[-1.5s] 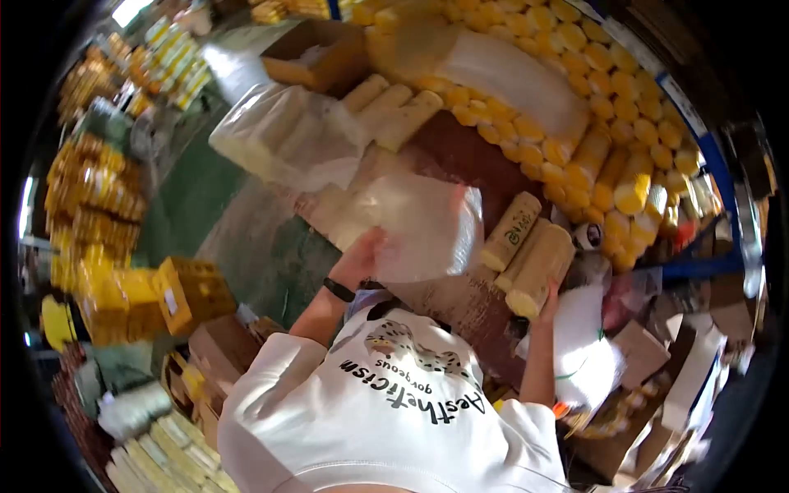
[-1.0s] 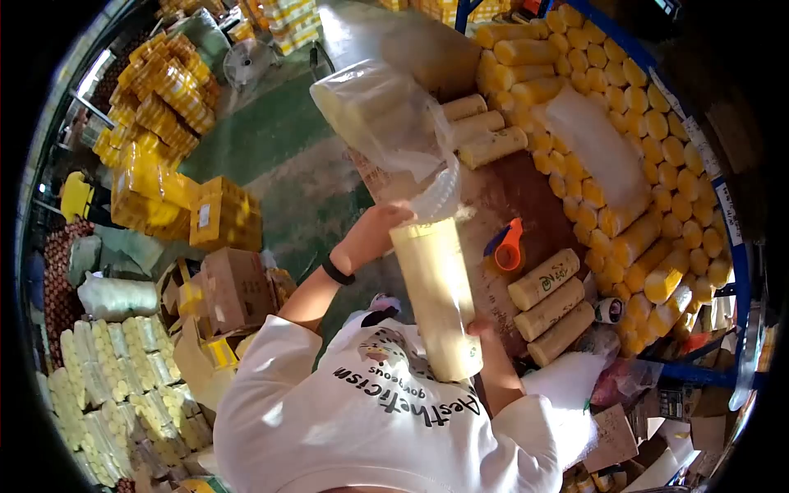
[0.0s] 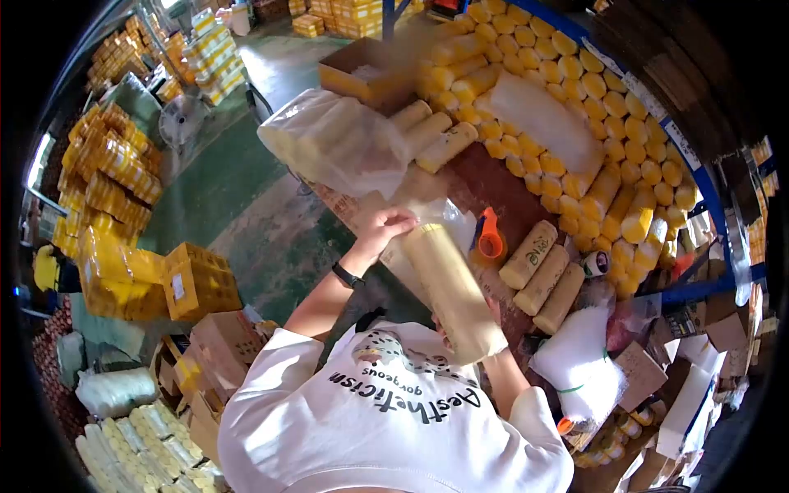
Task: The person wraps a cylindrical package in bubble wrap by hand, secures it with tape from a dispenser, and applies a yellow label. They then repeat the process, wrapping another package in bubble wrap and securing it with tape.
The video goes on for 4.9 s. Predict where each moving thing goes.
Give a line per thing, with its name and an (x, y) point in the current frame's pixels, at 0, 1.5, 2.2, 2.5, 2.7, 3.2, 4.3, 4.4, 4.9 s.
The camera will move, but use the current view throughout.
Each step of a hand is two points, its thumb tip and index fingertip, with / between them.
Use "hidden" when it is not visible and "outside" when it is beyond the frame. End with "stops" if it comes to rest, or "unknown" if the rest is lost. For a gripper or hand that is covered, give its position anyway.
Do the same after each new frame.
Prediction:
cream cylindrical package: (451, 291) (431, 290) (443, 250) (420, 242) (420, 236) (426, 245) (428, 250) (427, 255) (428, 227)
clear bubble wrap bag: (436, 224) (442, 254) (446, 251) (422, 241) (418, 234) (422, 249) (419, 253) (419, 257) (426, 224)
left hand: (412, 223)/(414, 219) (400, 298)/(408, 295) (399, 218)/(399, 230) (375, 215)/(377, 220) (381, 219)/(382, 227) (368, 242)/(373, 244) (387, 246)/(389, 256) (384, 243)/(387, 253) (409, 202)/(414, 188)
right hand: (490, 292)/(439, 302) (455, 327)/(452, 315) (437, 239)/(437, 239) (419, 230)/(424, 223) (451, 259)/(465, 241) (457, 284)/(457, 287) (467, 292)/(466, 295) (477, 288)/(478, 291) (473, 239)/(474, 233)

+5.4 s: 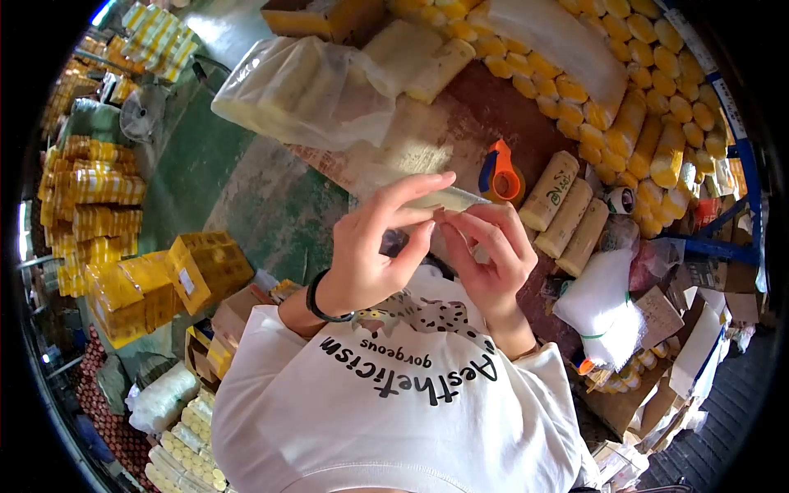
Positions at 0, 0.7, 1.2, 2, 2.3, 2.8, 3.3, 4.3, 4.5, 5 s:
cream cylindrical package: (439, 206) (442, 210) (450, 211) (464, 213) (454, 211) (437, 206) (429, 219) (449, 218) (447, 212) (412, 199)
clear bubble wrap bag: (434, 203) (434, 205) (400, 198) (423, 200) (443, 208) (433, 205) (428, 218) (445, 216) (440, 210) (407, 197)
left hand: (424, 220)/(432, 175) (422, 221)/(436, 177) (437, 224)/(473, 193) (460, 241)/(471, 181) (434, 216)/(435, 147) (385, 203)/(403, 185) (389, 212)/(391, 205) (449, 206)/(442, 202) (447, 209)/(452, 197) (449, 218)/(462, 209)
right hand: (449, 230)/(455, 213) (452, 228)/(461, 220) (464, 218)/(470, 208) (476, 215)/(489, 211) (468, 221)/(475, 214) (479, 219)/(476, 199) (477, 233)/(475, 227) (478, 212)/(480, 217) (481, 205)/(483, 207) (475, 177)/(495, 184)

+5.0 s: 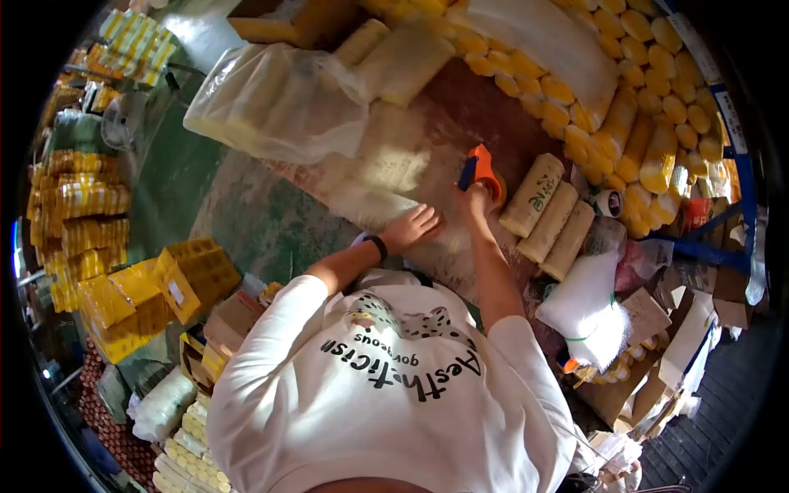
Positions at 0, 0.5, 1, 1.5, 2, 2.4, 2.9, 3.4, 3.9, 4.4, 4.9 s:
cream cylindrical package: (387, 213) (427, 187) (426, 185) (430, 181) (428, 179) (430, 179) (422, 179) (434, 187) (421, 179) (402, 170) (415, 168)
clear bubble wrap bag: (382, 211) (429, 179) (428, 179) (432, 174) (431, 173) (432, 172) (423, 174) (435, 181) (423, 174) (404, 164) (417, 162)
orange and blue tape dispenser: (481, 177) (486, 232) (458, 242) (458, 238) (459, 236) (462, 236) (445, 232) (483, 241) (446, 233) (414, 221) (450, 242)
left hand: (426, 231)/(439, 222) (417, 211)/(433, 220) (417, 213)/(441, 211) (421, 231)/(427, 226) (419, 222)/(428, 218) (426, 223)/(427, 202) (407, 218)/(397, 203) (425, 226)/(400, 198) (396, 210)/(392, 193) (401, 181)/(391, 164) (414, 191)/(396, 163)
right hand: (453, 186)/(474, 191) (490, 252)/(495, 230) (475, 265)/(471, 239) (473, 257)/(472, 234) (471, 246)/(471, 229) (469, 245)/(473, 233) (446, 236)/(461, 221) (483, 247)/(494, 237) (440, 235)/(465, 236) (413, 224)/(429, 223) (449, 246)/(456, 244)

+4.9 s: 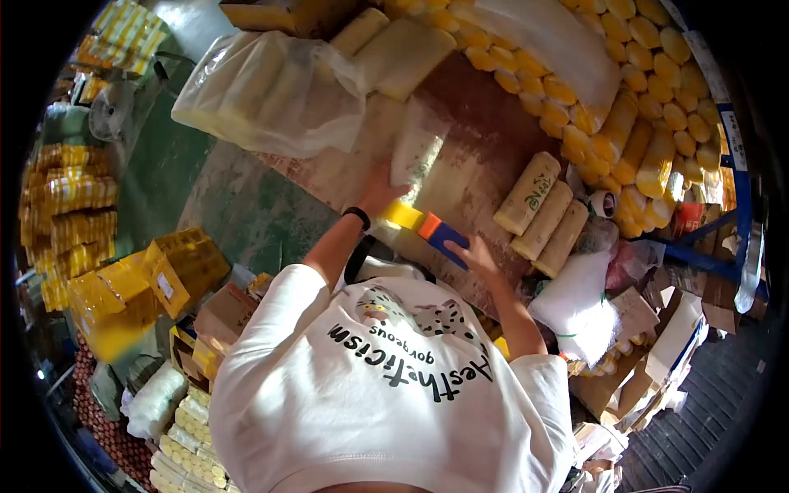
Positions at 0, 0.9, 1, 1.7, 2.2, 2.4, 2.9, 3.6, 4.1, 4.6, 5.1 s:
cream cylindrical package: (412, 164) (427, 181) (419, 178) (410, 176) (404, 164) (394, 147) (403, 163) (404, 159) (418, 163) (414, 159) (409, 167)
clear bubble wrap bag: (414, 158) (431, 178) (425, 174) (417, 174) (410, 161) (399, 145) (407, 159) (412, 155) (423, 161) (422, 157) (418, 164)
orange and blue tape dispenser: (446, 240) (418, 244) (412, 233) (414, 242) (406, 220) (384, 190) (405, 226) (402, 218) (407, 225) (465, 248) (446, 258)
left hand: (410, 188)/(392, 158) (411, 197)/(404, 170) (403, 189)/(401, 162) (380, 215)/(374, 171) (371, 216)/(369, 171) (365, 199)/(351, 154) (379, 205)/(367, 167) (375, 207)/(372, 157) (394, 198)/(377, 156) (404, 189)/(406, 155) (429, 227)/(433, 225)
right hand: (446, 245)/(452, 242) (417, 243)/(434, 250) (410, 233)/(425, 245) (413, 243)/(426, 252) (403, 216)/(425, 232) (382, 188)/(406, 203) (402, 226)/(420, 235) (401, 218)/(419, 230) (404, 202)/(417, 214) (465, 260)/(480, 251) (444, 276)/(464, 259)

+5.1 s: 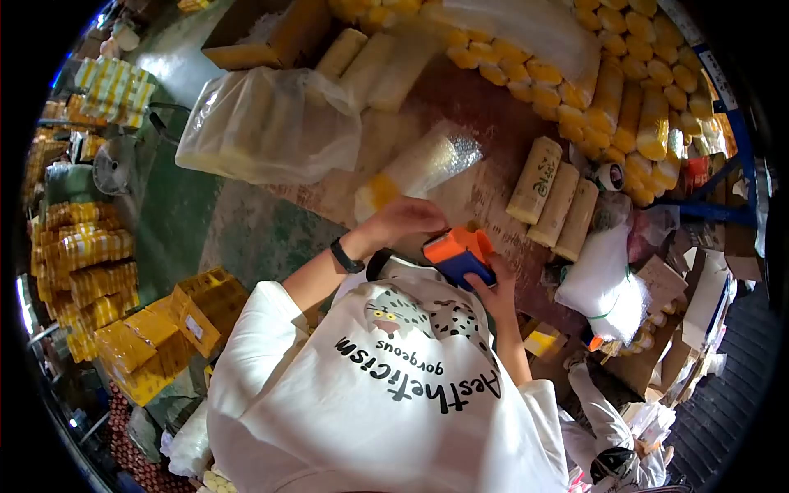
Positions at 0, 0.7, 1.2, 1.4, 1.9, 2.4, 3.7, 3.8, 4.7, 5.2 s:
cream cylindrical package: (411, 174) (416, 165) (408, 160) (408, 166) (420, 182) (411, 166) (386, 163) (387, 161) (379, 166) (381, 164)
clear bubble wrap bag: (418, 170) (424, 160) (415, 156) (415, 163) (428, 178) (416, 163) (390, 160) stops
orange and blue tape dispenser: (462, 258) (458, 184) (454, 183) (454, 204) (472, 211) (453, 167) (432, 162) (442, 174) (418, 165) (433, 182)
left hand: (440, 229)/(443, 226) (427, 136)/(425, 135) (403, 194)/(402, 154) (402, 193)/(399, 148) (412, 208)/(426, 175) (417, 184)/(415, 140) (402, 183)/(398, 141) (402, 182)/(401, 140) (393, 182)/(381, 141) (394, 183)/(382, 144)
right hand: (463, 275)/(481, 256) (461, 187)/(473, 202) (460, 187)/(469, 196) (457, 209)/(464, 216) (477, 214)/(486, 227) (453, 167)/(468, 184) (434, 164)/(450, 181) (444, 176)/(460, 191) (419, 167)/(440, 182) (427, 167)/(445, 181)

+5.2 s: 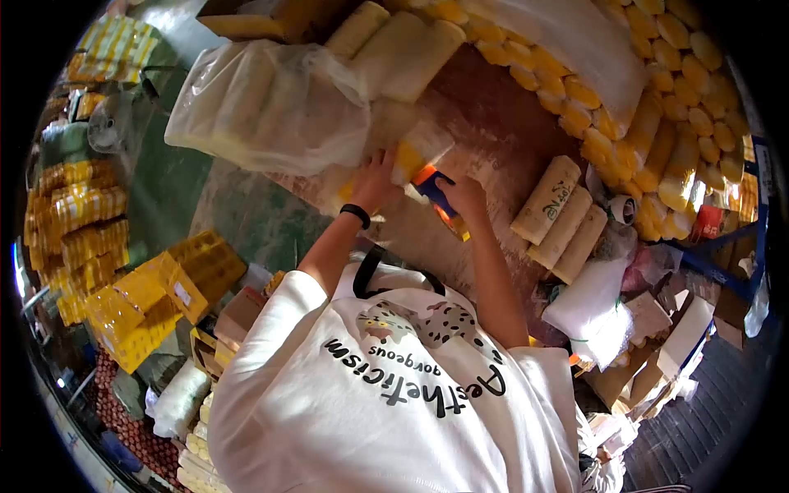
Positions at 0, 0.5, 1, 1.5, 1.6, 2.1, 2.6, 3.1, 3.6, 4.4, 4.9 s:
cream cylindrical package: (387, 170) (390, 174) (421, 201) (433, 236) (439, 237) (459, 269) (450, 237) (454, 237) (440, 249) (457, 234) (444, 260)
clear bubble wrap bag: (393, 166) (395, 171) (432, 192) (434, 232) (440, 231) (463, 261) (452, 232) (455, 233) (440, 246) (464, 227) (446, 258)
orange and blue tape dispenser: (441, 198) (501, 211) (496, 204) (505, 251) (505, 251) (505, 251) (505, 251) (505, 251) (505, 251) (490, 204) (502, 331)
left hand: (399, 188)/(391, 144) (405, 196)/(395, 150) (437, 214)/(428, 156) (424, 262)/(438, 254) (416, 260)/(424, 254) (430, 245)/(431, 247) (445, 238)/(446, 219) (450, 229)/(458, 226) (438, 250)/(451, 238) (451, 240)/(469, 239) (450, 263)/(465, 261)
right hand: (437, 178)/(453, 193) (505, 206)/(518, 214) (482, 203)/(499, 206) (460, 253)/(463, 248) (465, 248)/(466, 246) (505, 268)/(510, 266) (470, 256)/(480, 249) (472, 242)/(484, 238) (460, 255)/(458, 251) (454, 209)/(473, 194) (520, 339)/(515, 306)

